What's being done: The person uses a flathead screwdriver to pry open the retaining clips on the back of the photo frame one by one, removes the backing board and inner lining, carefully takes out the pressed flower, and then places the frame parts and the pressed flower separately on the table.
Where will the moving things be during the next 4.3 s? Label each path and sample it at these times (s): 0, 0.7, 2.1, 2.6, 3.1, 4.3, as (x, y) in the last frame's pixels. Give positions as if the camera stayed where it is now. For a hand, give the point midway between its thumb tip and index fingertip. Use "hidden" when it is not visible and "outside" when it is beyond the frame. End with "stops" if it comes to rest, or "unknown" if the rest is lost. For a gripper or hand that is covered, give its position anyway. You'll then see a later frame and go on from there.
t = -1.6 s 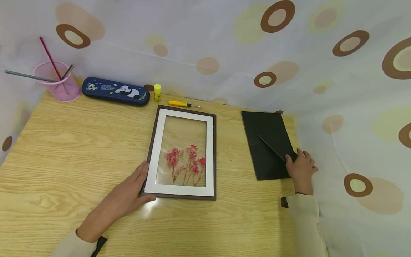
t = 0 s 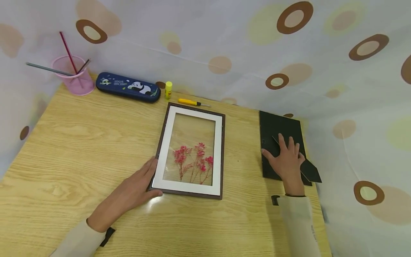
white mat border: (191, 148) (191, 148) (191, 148) (191, 148) (191, 149) (201, 148)
left hand: (166, 174) (171, 178) (171, 177) (168, 171) (165, 168) (169, 166)
right hand: (274, 141) (210, 182) (206, 188) (207, 189) (208, 190) (212, 196)

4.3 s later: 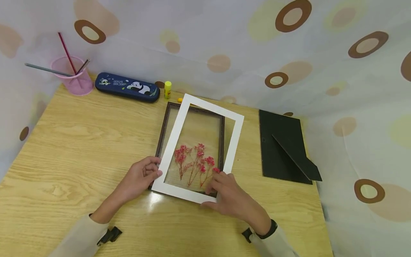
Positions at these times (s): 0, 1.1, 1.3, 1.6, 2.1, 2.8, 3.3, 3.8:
white mat border: (200, 148) (197, 180) (201, 185) (221, 192) (256, 207) (277, 220) (282, 218) (285, 219)
left hand: (169, 166) (161, 169) (165, 171) (179, 174) (217, 178) (239, 180) (247, 183) (253, 183)
right hand: (211, 196) (257, 168) (262, 177) (280, 194) (310, 224) (322, 253) (324, 254) unknown

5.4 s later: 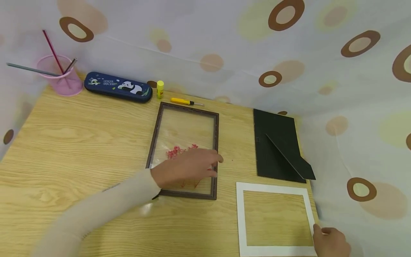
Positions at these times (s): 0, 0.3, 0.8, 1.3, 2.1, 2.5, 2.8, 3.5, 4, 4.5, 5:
small red pressed flower sprig: (203, 168) (203, 168) (203, 168) (198, 168) (199, 166) (200, 166) (206, 162) (244, 116) stops
left hand: (224, 167) (191, 158) (163, 175) stops
right hand: (321, 228) (303, 205) (239, 176) (203, 183) (203, 183) (206, 183) (211, 179) (247, 128) (244, 124) (244, 128) (246, 130)

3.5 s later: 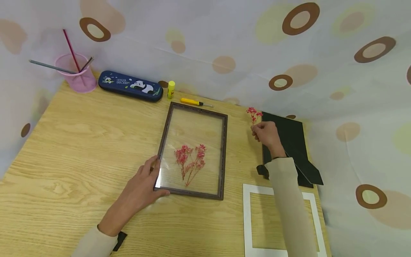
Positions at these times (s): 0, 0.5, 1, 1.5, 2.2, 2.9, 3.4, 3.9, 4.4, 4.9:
bunch of pink pressed flowers: (191, 160) (191, 160) (191, 160) (191, 160) (191, 160) (192, 159) (192, 158) (195, 158) (199, 152) (235, 136)
right hand: (255, 130) (252, 126) (252, 130) (253, 132) (252, 128) (193, 179) (198, 179) (199, 179) (203, 175) (234, 157)

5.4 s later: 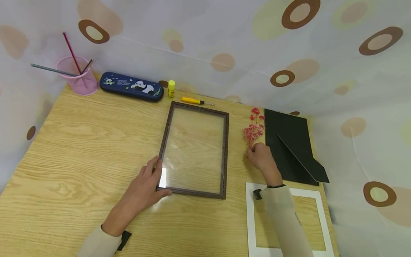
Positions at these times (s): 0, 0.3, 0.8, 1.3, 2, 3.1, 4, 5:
left hand: (173, 174) (173, 174) (173, 174) (173, 174) (165, 154) (167, 152) (167, 155) (167, 155)
right hand: (253, 152) (254, 155) (255, 157) (255, 157) (229, 162) (228, 161) (229, 166) (228, 170)

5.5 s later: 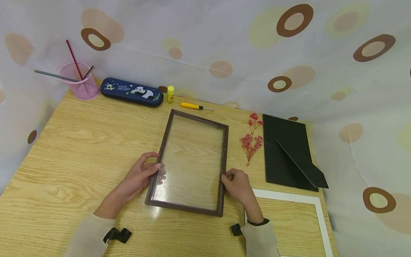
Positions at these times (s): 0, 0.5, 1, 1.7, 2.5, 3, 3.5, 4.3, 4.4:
dark brown photo frame: (192, 161) (193, 163) (197, 167) stops
clear plastic pane: (192, 160) (193, 163) (196, 166) (194, 166) (188, 166) (181, 166) (154, 166) (113, 161) (112, 161)
left hand: (167, 160) (171, 168) (174, 173) (174, 170) (166, 168) (155, 165) (131, 166) (87, 165) (87, 164)

